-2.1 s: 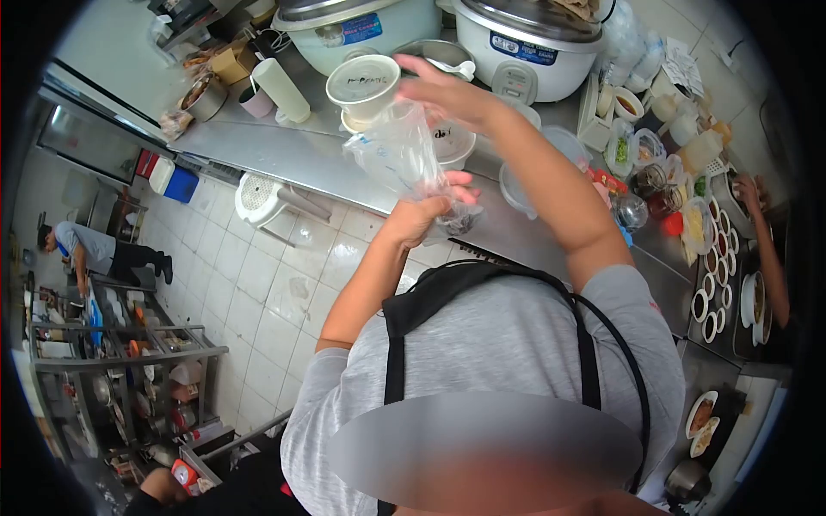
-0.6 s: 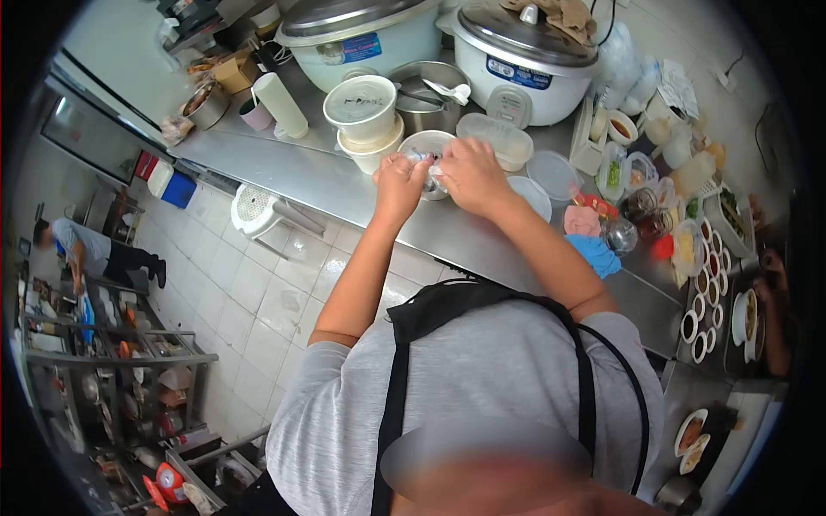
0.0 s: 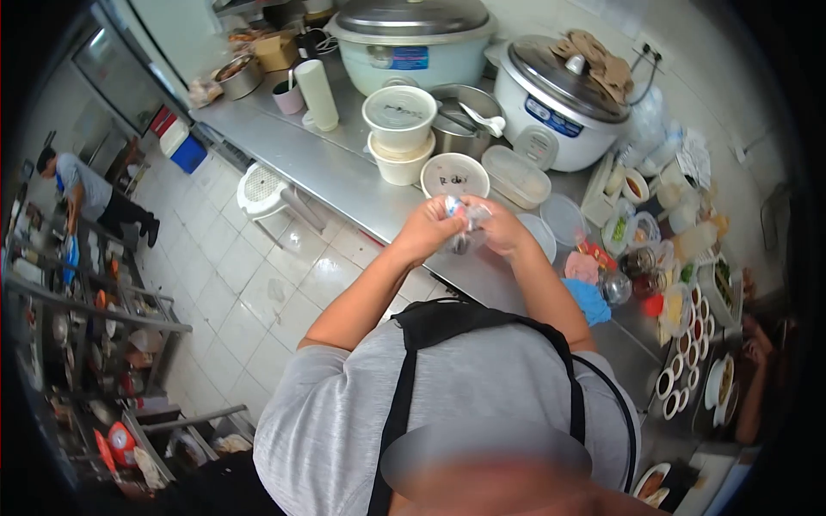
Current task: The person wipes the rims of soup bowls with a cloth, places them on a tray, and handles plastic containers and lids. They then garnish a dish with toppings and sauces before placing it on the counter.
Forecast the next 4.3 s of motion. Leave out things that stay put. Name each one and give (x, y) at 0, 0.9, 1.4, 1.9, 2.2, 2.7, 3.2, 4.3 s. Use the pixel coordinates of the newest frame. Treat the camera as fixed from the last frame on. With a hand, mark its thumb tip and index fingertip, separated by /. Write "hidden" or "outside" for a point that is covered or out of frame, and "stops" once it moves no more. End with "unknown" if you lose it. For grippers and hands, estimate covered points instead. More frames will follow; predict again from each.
clear plastic bag: (465, 223) (401, 254) (478, 191) (464, 170) (456, 164) stops
pink cup with utensil: (288, 97) (288, 97) (288, 97) (288, 97) (288, 97) (286, 75) (285, 65) (285, 65)
small clear plastic sauce cup: (310, 120) (310, 120) (310, 120) (310, 120) (310, 120) (310, 120) (313, 116) (304, 91)
left hand: (470, 221)/(470, 216) (386, 237)/(380, 236) (466, 203)/(455, 194) (352, 136)/(333, 122) (294, 108)/(266, 107) (290, 86)/(274, 86) (308, 122)/(313, 105) (291, 96)/(301, 75)
right hand: (463, 209)/(455, 214) (399, 231)/(397, 230) (472, 166)/(470, 167) (472, 168)/(476, 152) (370, 119)/(381, 102) (277, 75)/(303, 77) (279, 70)/(294, 70) (337, 41)/(346, 33)

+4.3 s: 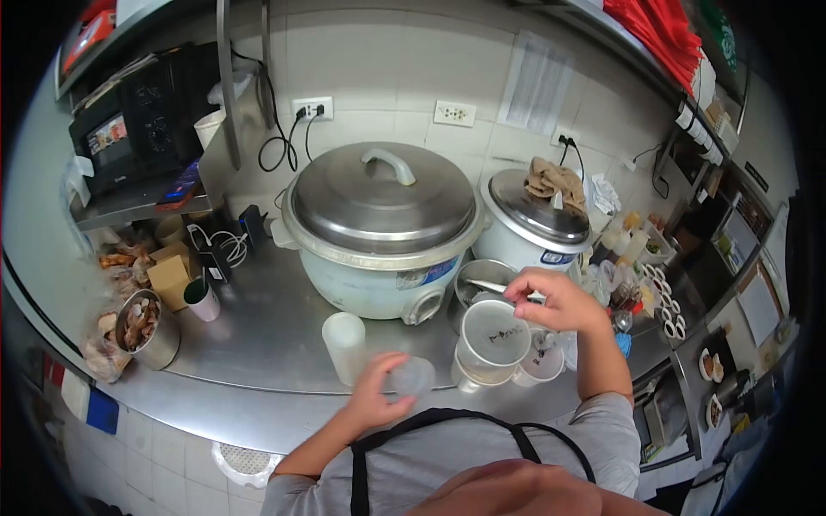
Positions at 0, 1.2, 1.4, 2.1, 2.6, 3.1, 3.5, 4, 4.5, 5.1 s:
silver foil sauce pouch with yellow label: hidden hidden hidden outside hidden (64, 363) (181, 428) (321, 401) (344, 404) (380, 394)
left hand: (408, 396)/(395, 359) (269, 386)/(248, 373) (271, 387)/(250, 374) (269, 387)/(253, 374) (264, 388)/(250, 375) (105, 409)/(112, 361) (143, 449)/(160, 441) (281, 430)/(291, 411) (294, 421)/(302, 409) (363, 420)/(363, 407)
right hand: (518, 313)/(512, 295) outside outside outside outside (136, 419)/(97, 330) (277, 438)/(260, 422) (379, 439)/(369, 439) (396, 428)/(396, 437) (406, 415)/(399, 414)

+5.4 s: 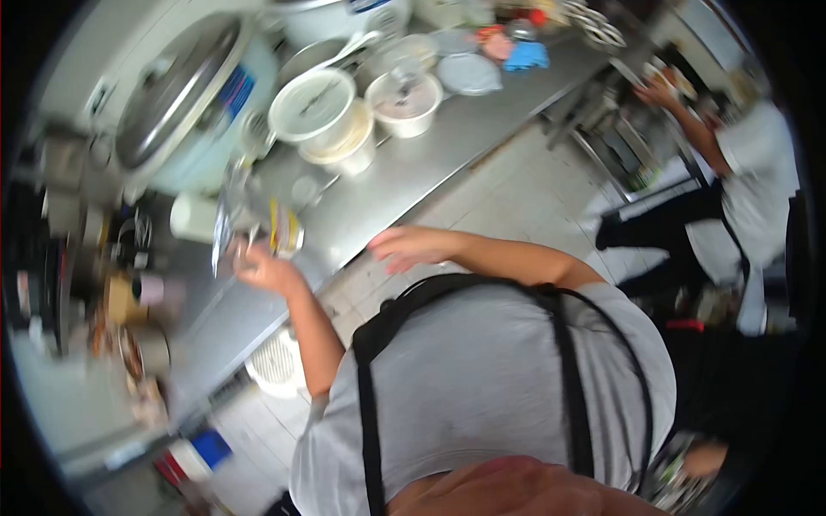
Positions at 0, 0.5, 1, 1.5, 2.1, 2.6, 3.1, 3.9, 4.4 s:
silver foil sauce pouch with yellow label: (253, 222) (245, 169) (235, 171) hidden hidden hidden hidden hidden hidden
white square bowl of brown stew: (699, 129) (699, 129) (699, 129) (699, 129) (700, 128) (703, 130) (706, 100) (691, 69) (654, 48)
white square plate of fried pork: hidden hidden (660, 85) (660, 85) (660, 85) (661, 82) (661, 77) (640, 48) (639, 45)
left hand: (248, 242)/(239, 245) (253, 175)/(245, 184) (251, 151)/(236, 200) (283, 158)/(274, 203) (629, 57)/(621, 58) (653, 86)/(656, 94) (653, 81)/(654, 87) (635, 50)/(636, 56) (610, 36)/(605, 35)
right hand: (379, 249)/(374, 246) (578, 213)/(570, 215) (593, 175)/(587, 179) (687, 136)/(679, 135) (693, 137)/(691, 135) (699, 144)/(699, 144) (709, 122)/(707, 119) (700, 93)/(694, 87) (666, 66)/(657, 60)

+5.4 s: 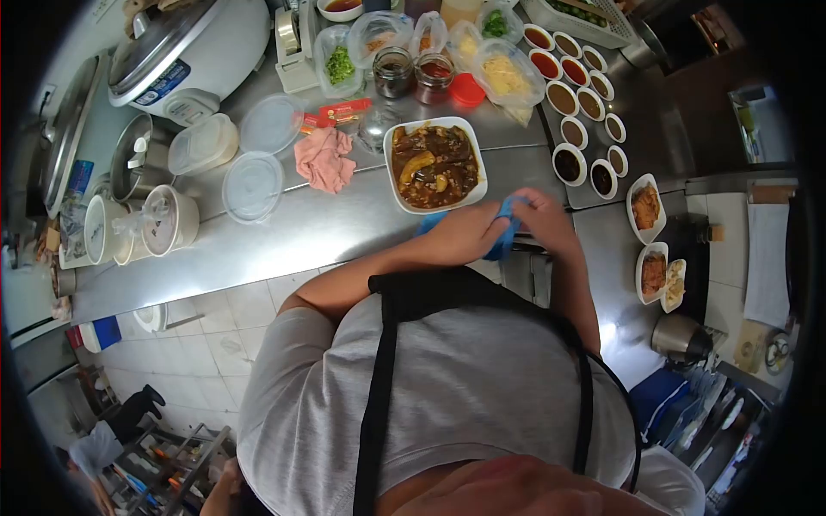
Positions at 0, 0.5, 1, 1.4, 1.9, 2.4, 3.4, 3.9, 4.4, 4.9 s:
white square bowl of brown stew: (435, 165) (435, 165) (438, 168) (438, 169) (440, 169) (439, 169) (444, 171) (444, 171) (445, 173) (446, 180)
blue cloth: (497, 232) (497, 193) (501, 182) (504, 176) (505, 177) (505, 179) (508, 186) (505, 172) (510, 180) (512, 180)
left hand: (500, 224)/(494, 217) (389, 157)/(385, 158) (394, 150)/(392, 152) (394, 151)/(392, 153) (396, 150)/(394, 152) (397, 149)/(394, 153) (398, 156)/(397, 158) (399, 164)/(397, 167) (428, 116)/(417, 116) (421, 129)/(412, 135)
right hand: (513, 201)/(509, 201) (465, 111)/(466, 107) (421, 113)/(414, 109) (447, 123)/(442, 116) (463, 126)/(458, 120) (471, 134)/(465, 131) (485, 143)/(481, 138) (497, 176)/(492, 172) (496, 139)/(493, 137) (504, 145)/(500, 143)

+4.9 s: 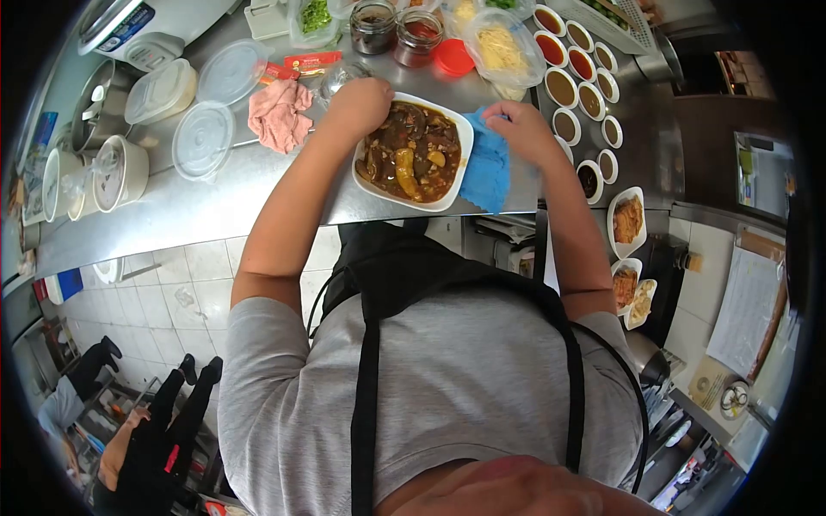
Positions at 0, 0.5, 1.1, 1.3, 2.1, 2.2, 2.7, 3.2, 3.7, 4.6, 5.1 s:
blue cloth: (487, 165) (487, 164) (484, 175) (483, 180) (485, 175) (485, 175) (485, 171) (485, 178) (484, 172) (481, 166) (465, 188)
left hand: (392, 92)/(382, 97) (374, 106)/(367, 113) (355, 122)/(356, 125) (354, 121)/(356, 127) (354, 122)/(355, 126) (354, 122)/(355, 127) (354, 122)/(355, 126) (353, 123)/(354, 126) (349, 136)/(353, 140) (365, 99)/(369, 117) (355, 119)/(369, 135)
right hand: (486, 125)/(481, 121) (486, 121)/(479, 119) (453, 119)/(448, 110) (460, 134)/(454, 130) (450, 108)/(447, 98) (451, 114)/(444, 104) (474, 135)/(461, 128) (477, 138)/(466, 138) (493, 144)/(482, 141) (477, 132)/(470, 116) (485, 148)/(485, 136)

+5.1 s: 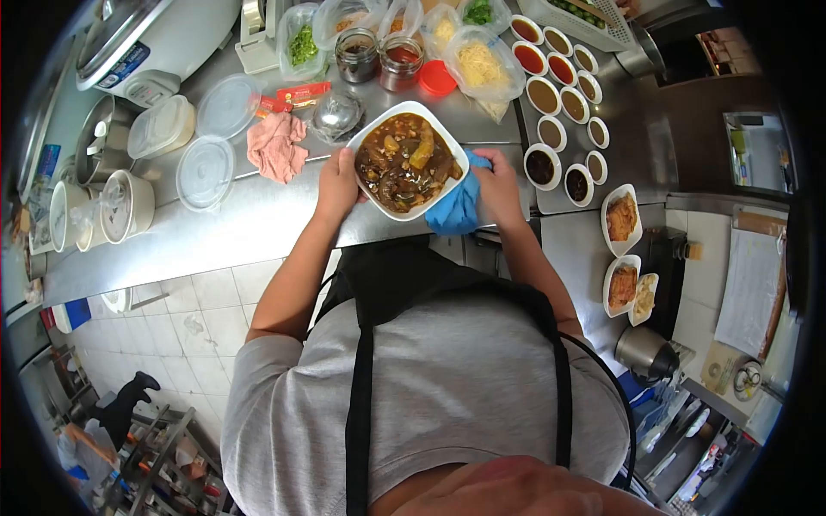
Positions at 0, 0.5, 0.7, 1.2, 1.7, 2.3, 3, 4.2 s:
white square bowl of brown stew: (408, 161) (405, 135) stops
blue cloth: (457, 204) (462, 178) stops
small metal spoon: hidden hidden hidden hidden hidden hidden (380, 56) (429, 103)
right hand: (472, 164)/(472, 152) (441, 19)/(440, 20) (437, 23)/(439, 25) (451, 31)/(442, 33) (418, 106)/(414, 104) (410, 59)/(443, 51) (382, 64)/(384, 53) (475, 88)/(471, 82)

